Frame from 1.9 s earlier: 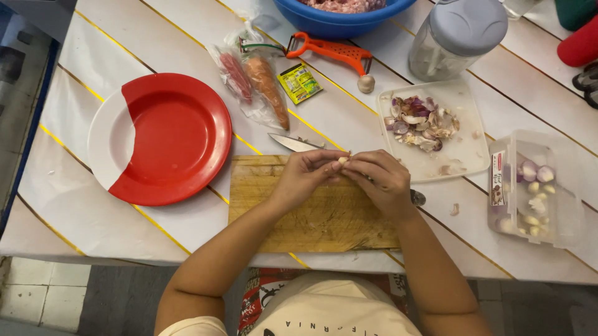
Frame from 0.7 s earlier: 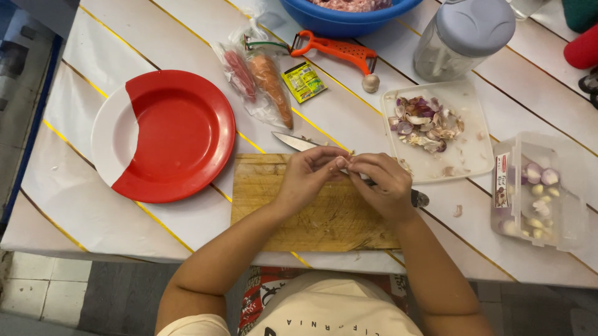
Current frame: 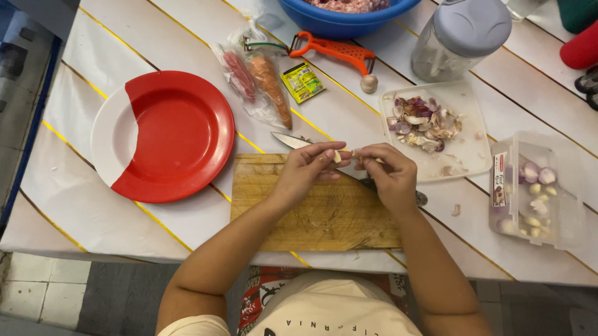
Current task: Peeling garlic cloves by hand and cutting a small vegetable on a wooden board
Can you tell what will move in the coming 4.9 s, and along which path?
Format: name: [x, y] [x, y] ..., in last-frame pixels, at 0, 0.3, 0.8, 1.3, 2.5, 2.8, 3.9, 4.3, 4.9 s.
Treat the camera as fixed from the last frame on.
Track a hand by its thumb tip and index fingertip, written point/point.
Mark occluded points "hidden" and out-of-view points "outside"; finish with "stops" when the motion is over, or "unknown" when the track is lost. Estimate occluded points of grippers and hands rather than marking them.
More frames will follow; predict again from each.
small garlic clove: [336, 157] [339, 159] [367, 152] outside [352, 166] stops
left hand: [333, 151]/[345, 145] [339, 155]/[344, 147] [341, 162]/[347, 138] [331, 154]/[332, 124] [349, 165]/[352, 156] [352, 170]/[350, 159] [344, 163]/[347, 155] [349, 169]/[347, 161] [348, 170]/[350, 164]
right hand: [361, 157]/[358, 153] [352, 165]/[357, 154] [363, 163]/[372, 153] outside [352, 165]/[353, 160] [349, 166]/[354, 161] [428, 136]/[421, 131] [349, 170]/[350, 161] [349, 170]/[355, 164]

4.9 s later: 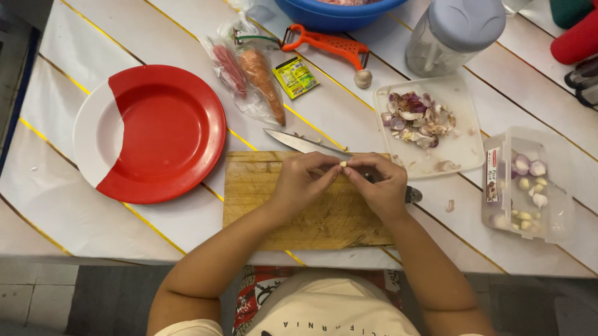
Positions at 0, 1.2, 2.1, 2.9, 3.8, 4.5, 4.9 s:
right hand: [342, 169]/[349, 163] [336, 175]/[338, 170] [337, 173]/[344, 168] stops

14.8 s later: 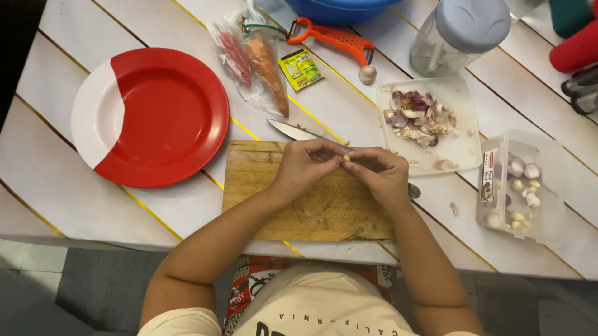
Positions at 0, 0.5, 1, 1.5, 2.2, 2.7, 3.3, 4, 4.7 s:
small garlic clove: [347, 159] [348, 160] [350, 157] [358, 148] [381, 165] hidden hidden hidden hidden
left hand: [342, 158]/[345, 153] [343, 164]/[345, 156] [341, 158]/[342, 152] [337, 157]/[341, 149] [341, 160]/[340, 154] [339, 147]/[340, 143] [339, 156]/[338, 145] [345, 180]/[346, 170] [325, 134]/[325, 129]
right hand: [343, 165]/[348, 153] [341, 166]/[346, 153] [350, 162]/[355, 151] [357, 153]/[362, 144] [354, 160]/[359, 152] [500, 202]/[526, 182] [526, 185]/[580, 183] [350, 186]/[352, 183] [445, 130]/[456, 129]

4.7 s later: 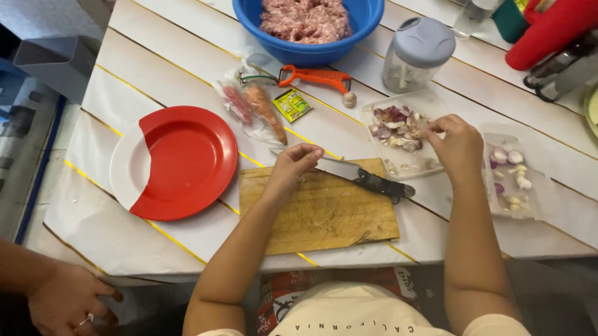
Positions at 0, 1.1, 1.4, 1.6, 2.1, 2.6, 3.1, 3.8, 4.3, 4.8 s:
clear plastic bag with carrot and vegetables: [250, 105] [250, 105] [250, 105] [250, 105] [250, 105] [264, 100] [278, 81] [275, 88] [277, 92] [274, 97]
small round garlic bulb: [349, 99] [349, 99] [349, 99] [349, 99] [349, 99] [349, 99] [349, 99] [349, 99] [349, 99] [344, 118]
narrow clear wrapper with label: hidden hidden hidden hidden [323, 53] [394, 110] stops
left hand: [321, 153]/[321, 149] [322, 155]/[322, 139] [259, 104]/[258, 87] [242, 77]/[243, 59] [300, 49]/[303, 35] [266, 90]/[250, 62] [273, 95]/[261, 77] [266, 103]/[261, 91] [280, 117]/[279, 99] [355, 105]/[362, 102]
right hand: [423, 134]/[431, 131] [434, 134]/[445, 95] [425, 132]/[434, 100] [422, 134]/[427, 105] [431, 133]/[435, 108] [426, 140]/[429, 115] stops

